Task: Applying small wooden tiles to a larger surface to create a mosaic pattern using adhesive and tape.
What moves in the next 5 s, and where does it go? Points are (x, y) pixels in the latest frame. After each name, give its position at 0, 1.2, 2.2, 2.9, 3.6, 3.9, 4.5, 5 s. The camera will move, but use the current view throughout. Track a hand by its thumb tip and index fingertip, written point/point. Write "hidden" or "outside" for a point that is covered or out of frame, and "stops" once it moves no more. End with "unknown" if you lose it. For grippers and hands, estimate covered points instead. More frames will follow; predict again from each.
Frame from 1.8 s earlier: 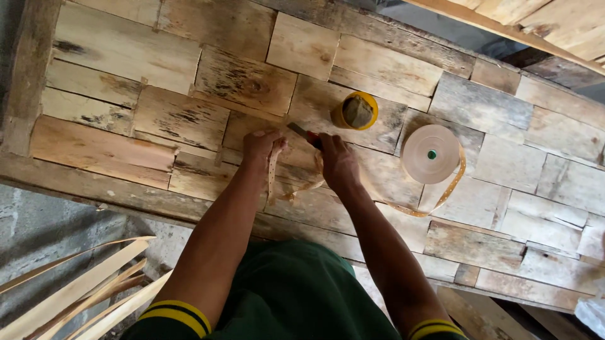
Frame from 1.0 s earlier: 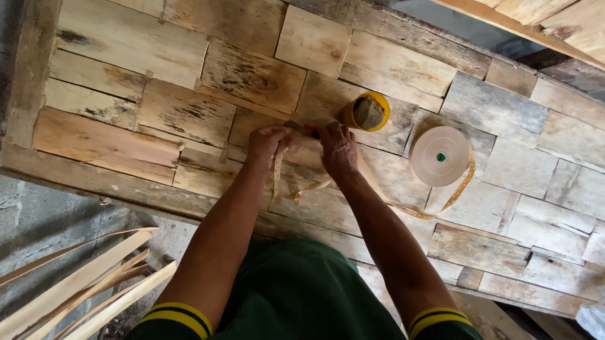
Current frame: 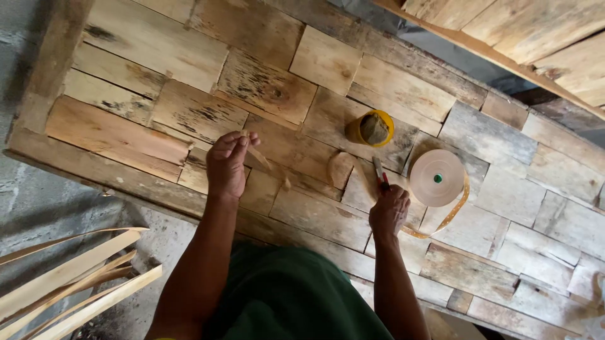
red utility knife: (383, 181) (384, 197) stops
short strip of brown paper tape: (265, 161) hidden hidden (270, 131) (237, 129) (225, 128) (262, 119) (271, 120)
left hand: (246, 138)/(246, 135) (189, 140)/(190, 137) (270, 164)/(234, 115) (274, 131)/(270, 122) (231, 117)/(231, 118) (218, 119)/(219, 120) (272, 97)/(271, 101) (281, 91)/(282, 92)
right hand: (382, 196)/(387, 189) (346, 216)/(338, 205) (406, 216)/(415, 200) (270, 127)/(270, 123) (295, 67)/(299, 40) (295, 70)/(307, 44) (296, 71)/(308, 46) (295, 79)/(297, 43)

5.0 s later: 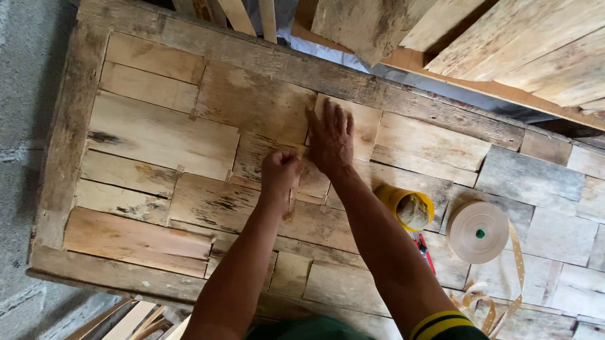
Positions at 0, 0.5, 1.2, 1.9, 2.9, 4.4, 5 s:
short strip of brown paper tape: (291, 194) (291, 191) (297, 176) (301, 154) (300, 151) (298, 156) (299, 162)
left hand: (299, 159)/(299, 159) (300, 162)/(300, 160) (304, 148)/(304, 150) (302, 140)/(294, 148) (305, 137)/(294, 143) (297, 140)/(276, 133) (302, 140)/(281, 129)
right hand: (311, 140)/(310, 103) (312, 136)/(310, 106) (308, 138)/(304, 135) (307, 137)/(309, 125) (303, 131)/(310, 111) (304, 144)/(312, 121) (306, 144)/(313, 128)

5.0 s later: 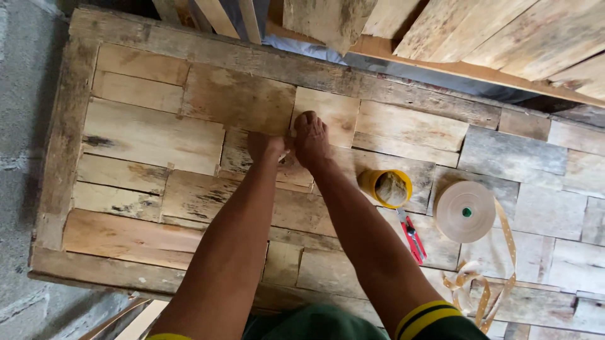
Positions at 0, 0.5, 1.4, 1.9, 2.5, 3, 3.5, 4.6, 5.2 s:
red utility knife: (411, 236) (411, 236) (367, 247) (304, 144) (307, 141) (318, 153) (326, 250) (334, 246) (334, 246)
short strip of brown paper tape: (285, 155) (281, 133) (280, 141) (273, 142) (274, 144) (272, 142) (230, 172) hidden (215, 281)
left hand: (288, 133)/(267, 125) (290, 133)/(272, 125) (256, 172)/(243, 167) (267, 141)/(255, 137) (267, 140)/(258, 137) (265, 135)/(254, 136) (209, 163)/(199, 163) (189, 302)/(174, 290) (185, 292)/(173, 279)
right hand: (290, 136)/(296, 121) (347, 220)/(346, 215) (362, 252)/(366, 241) (300, 143)/(298, 140) (300, 141)/(296, 136) (310, 153)/(306, 149) (321, 254)/(315, 250) (268, 122)/(289, 113) (288, 190)/(281, 188)

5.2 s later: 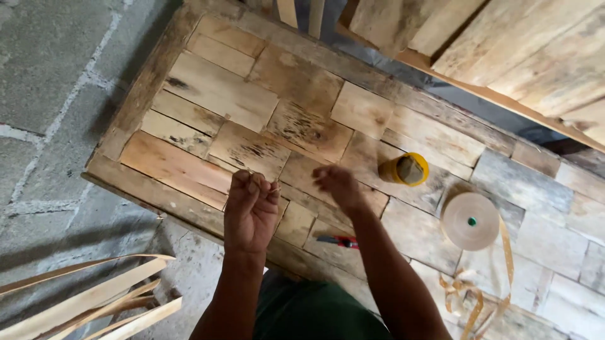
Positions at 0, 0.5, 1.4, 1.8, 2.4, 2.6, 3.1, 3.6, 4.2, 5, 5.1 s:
short strip of brown paper tape: (274, 187) (287, 200) (314, 216) (339, 184) (348, 168) (353, 159) (347, 148) (348, 149) (349, 141) stops
left hand: (252, 187)/(245, 176) (261, 196)/(255, 188) (262, 231)/(264, 213) (250, 201)/(241, 186) (346, 174)/(340, 172) (348, 166)/(344, 172) (345, 158)/(343, 165) (351, 140)/(350, 145) (347, 136)/(342, 146) stops
right hand: (323, 172)/(316, 171) (313, 208)/(313, 202) (358, 218)/(356, 214) (377, 187)/(375, 183) (371, 164)/(362, 157) (366, 151)/(364, 146) (360, 145)/(355, 139) (364, 130)/(356, 129) (359, 129)/(353, 126) (351, 125)/(350, 122) (351, 126)/(351, 122)

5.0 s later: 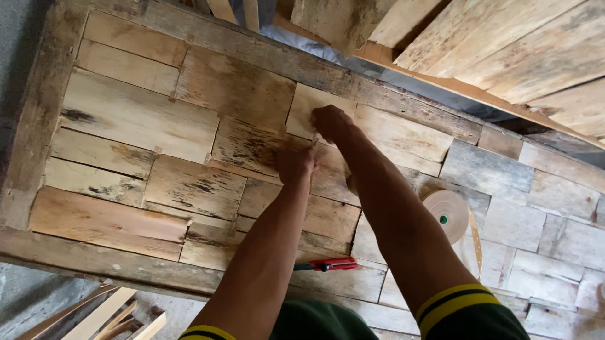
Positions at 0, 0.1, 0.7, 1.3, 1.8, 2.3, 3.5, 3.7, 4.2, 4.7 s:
red utility knife: (328, 264) (328, 264) (328, 264) (328, 264) (325, 283) (405, 210) (334, 159) (334, 159) (332, 159) (342, 157)
short strip of brown paper tape: (315, 146) (315, 147) (317, 152) (311, 172) (310, 174) (309, 178) (305, 186) stops
left hand: (314, 149)/(312, 161) (314, 149)/(312, 159) (322, 144)/(310, 159) (315, 149)/(313, 156) (313, 156)/(311, 161) (313, 161)/(310, 165) (309, 163)/(309, 165) stops
right hand: (317, 130)/(316, 126) (317, 130)/(317, 124) (317, 146)/(319, 127) (325, 214)/(324, 212) (331, 288)/(328, 284) (396, 220)/(398, 205) (348, 167)/(342, 157) (351, 165)/(343, 158) (344, 161)/(339, 157) (346, 160)/(350, 156)

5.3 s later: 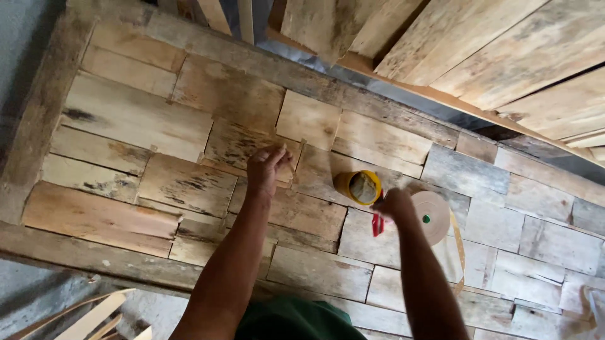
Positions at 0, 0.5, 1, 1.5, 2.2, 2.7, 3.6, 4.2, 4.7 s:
narrow pale wood veneer strip: (377, 159) (377, 159) (377, 159) (395, 145) stops
left hand: (282, 147)/(283, 147) (305, 156)/(296, 145) (328, 139)/(317, 113) (337, 136)/(314, 112) (343, 141)/(316, 113) (343, 141)/(316, 113) (335, 137)/(314, 113) stops
right hand: (373, 209)/(386, 211) (375, 224)/(389, 225) (388, 167)/(390, 150) (390, 162)/(390, 149) (414, 166)/(416, 153) (413, 166)/(421, 160) (418, 160)/(417, 160) stops

